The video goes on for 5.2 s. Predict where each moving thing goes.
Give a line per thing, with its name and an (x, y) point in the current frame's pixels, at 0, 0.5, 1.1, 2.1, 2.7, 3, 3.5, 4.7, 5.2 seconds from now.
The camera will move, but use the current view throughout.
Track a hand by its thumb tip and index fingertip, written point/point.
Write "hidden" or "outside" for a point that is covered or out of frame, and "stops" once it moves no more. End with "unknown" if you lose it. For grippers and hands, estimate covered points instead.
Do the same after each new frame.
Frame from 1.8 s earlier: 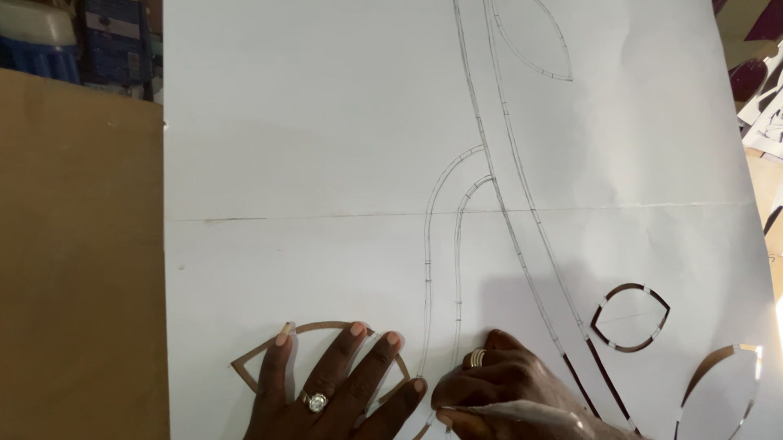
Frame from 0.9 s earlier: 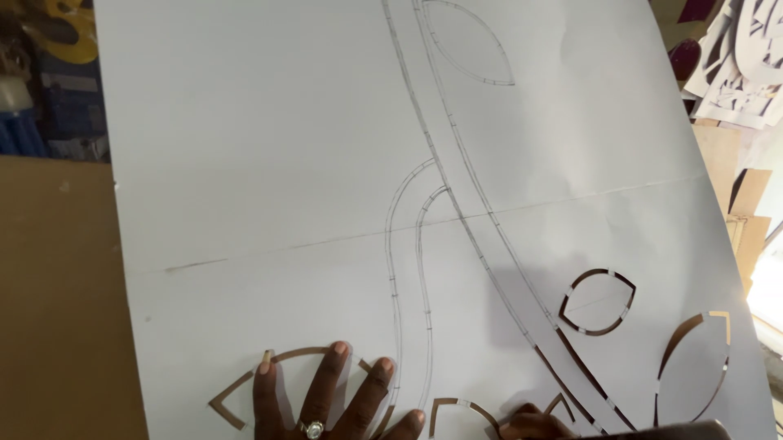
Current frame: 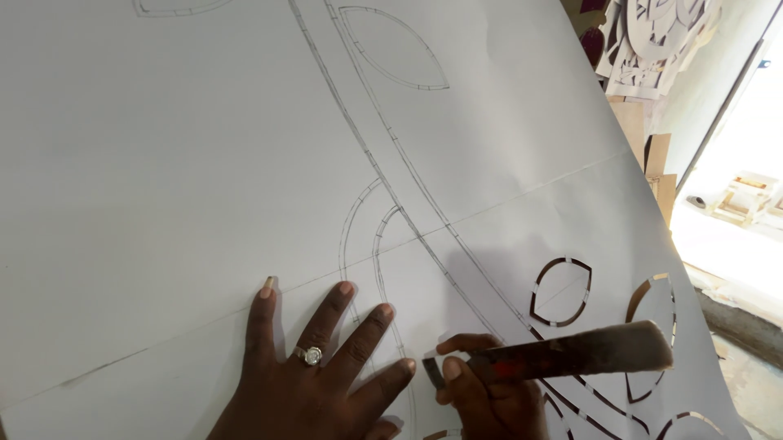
flat metal cutting knife with red marks: (553, 357) (518, 341) (501, 316) (503, 334) (505, 359) (512, 368) (512, 386) (516, 326) (516, 327)
left hand: (401, 428)/(403, 365) (387, 391)/(380, 328) (390, 402)/(375, 323) stops
right hand: (447, 361)/(447, 372) (420, 355)/(420, 349) (417, 356)/(415, 357) (421, 378)/(419, 371) (425, 401)/(420, 398) (425, 404)/(424, 405) (425, 418)/(428, 417) (427, 359)/(423, 354) (425, 355)/(421, 348)

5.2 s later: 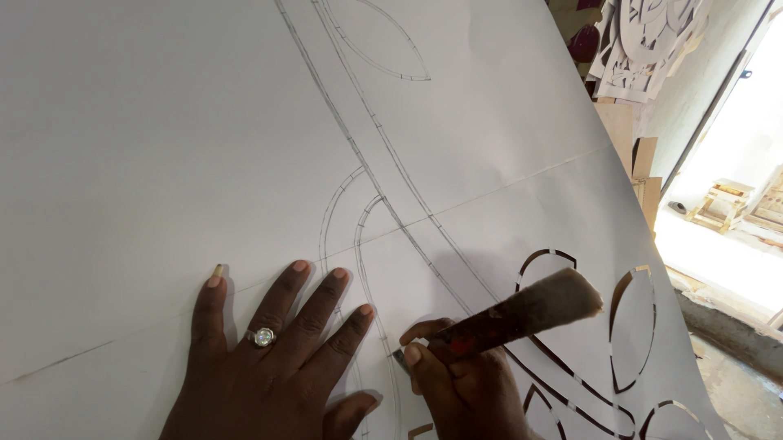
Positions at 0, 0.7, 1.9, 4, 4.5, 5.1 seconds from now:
flat metal cutting knife with red marks: (502, 321) (479, 296) (487, 338) (517, 378) (496, 329) (472, 338)
right hand: (410, 350)/(406, 343) (408, 346)/(405, 346) (412, 394)/(409, 388) (434, 406)/(431, 399) (401, 349)/(396, 346) (402, 391)/(404, 382)

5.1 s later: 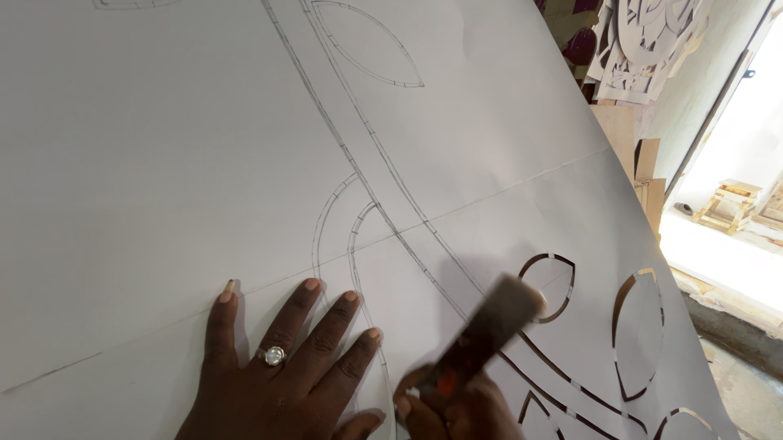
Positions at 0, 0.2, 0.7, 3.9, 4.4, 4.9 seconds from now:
flat metal cutting knife with red marks: (475, 345) (507, 373) (491, 323) hidden (488, 320) (449, 280)
left hand: (376, 419)/(362, 334) (376, 417)/(363, 336) (376, 414)/(360, 333) (321, 372)/(309, 335) (322, 366)/(301, 309) (320, 382)/(298, 295)
right hand: (406, 400)/(408, 390) (412, 398)/(414, 395) (398, 355)/(393, 350) unknown

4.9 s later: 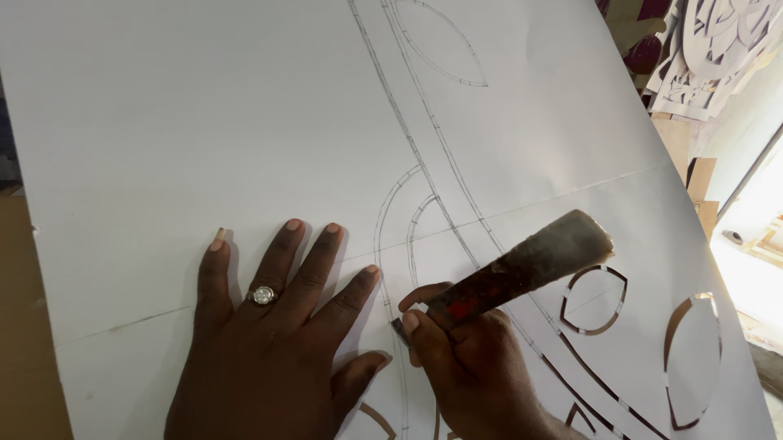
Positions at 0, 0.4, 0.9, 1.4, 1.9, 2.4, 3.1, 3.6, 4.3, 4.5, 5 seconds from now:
flat metal cutting knife with red marks: (508, 276) (504, 274) (484, 251) (486, 268) (489, 296) (494, 321) (501, 351) (524, 327) (511, 275) (497, 257) (491, 268)
left hand: (376, 357)/(363, 270) (379, 370)/(360, 273) (378, 370)/(355, 270) (377, 374)/(353, 273) (376, 374)/(347, 273) (376, 372)/(346, 273) (373, 371)/(344, 273) (372, 375)/(346, 278) (378, 376)/(351, 272) (376, 375)/(349, 274) (376, 377)/(347, 278)
right hand: (412, 317)/(407, 315) (409, 312)/(403, 308) (396, 310)/(404, 328) (405, 337)/(406, 348) (405, 360)/(404, 365) (413, 388)/(411, 394) (417, 398)/(423, 390) (423, 367)/(422, 365) (411, 317)/(404, 315) (404, 309)/(404, 317) (408, 333)/(407, 337)

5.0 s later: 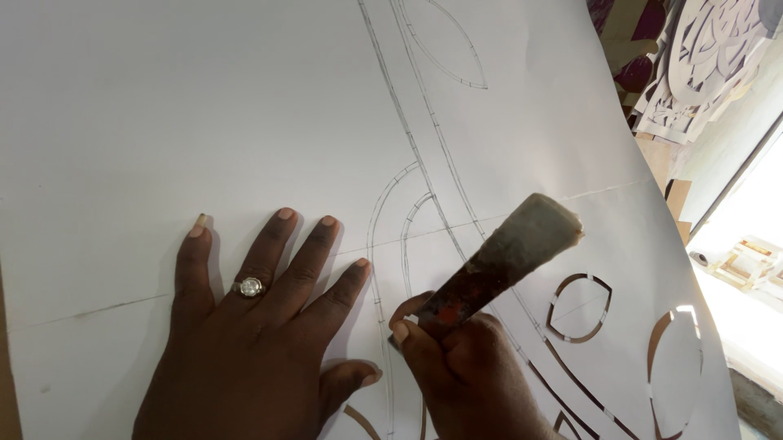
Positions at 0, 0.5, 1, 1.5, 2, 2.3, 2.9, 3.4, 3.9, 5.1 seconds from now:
flat metal cutting knife with red marks: (489, 269) (491, 292) (493, 320) (496, 344) (492, 366) (526, 325) (500, 275) (486, 290) (522, 314) (458, 278)
thin white paper strip: hidden hidden hidden hidden hidden (385, 376) (385, 376) (385, 376) (386, 354) (390, 396)
right hand: (403, 328)/(400, 333) (407, 355)/(405, 361) (407, 379)/(402, 382) (405, 403)/(407, 401) (406, 417)/(409, 410) (411, 353)/(408, 352) (396, 311)/(397, 311) (401, 355)/(402, 359) (412, 340)/(405, 339) (392, 348)/(395, 351)

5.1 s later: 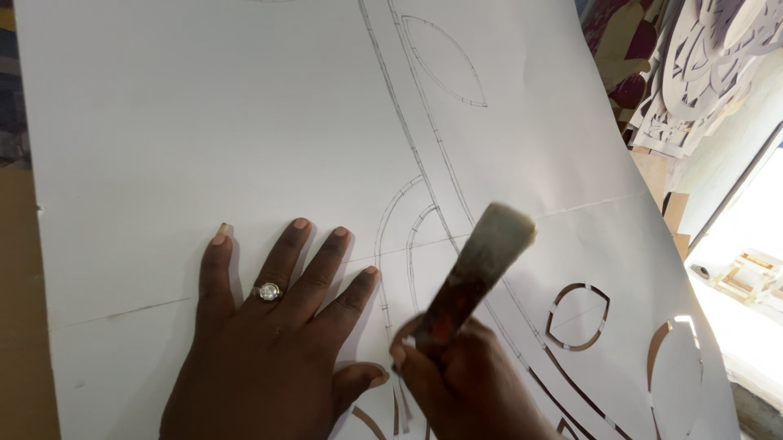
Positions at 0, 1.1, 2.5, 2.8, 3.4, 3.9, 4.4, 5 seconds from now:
flat metal cutting knife with red marks: (467, 284) (560, 358) (582, 363) (574, 367) (554, 308) (502, 280) (501, 282) (496, 270)
thin white paper strip: (404, 397) (413, 366) hidden hidden hidden hidden hidden hidden
left hand: (379, 372)/(360, 272) (380, 352)/(378, 330) (393, 352)/(383, 344) (382, 339)/(371, 321) (380, 334)/(376, 314) (359, 320)/(347, 301) stops
right hand: (405, 351)/(407, 354) (455, 365)/(443, 365) (508, 351)/(491, 343) (495, 348)/(482, 345) (466, 326)/(457, 324) (402, 318)/(397, 315) (407, 315)/(405, 308) (405, 310)/(401, 302)

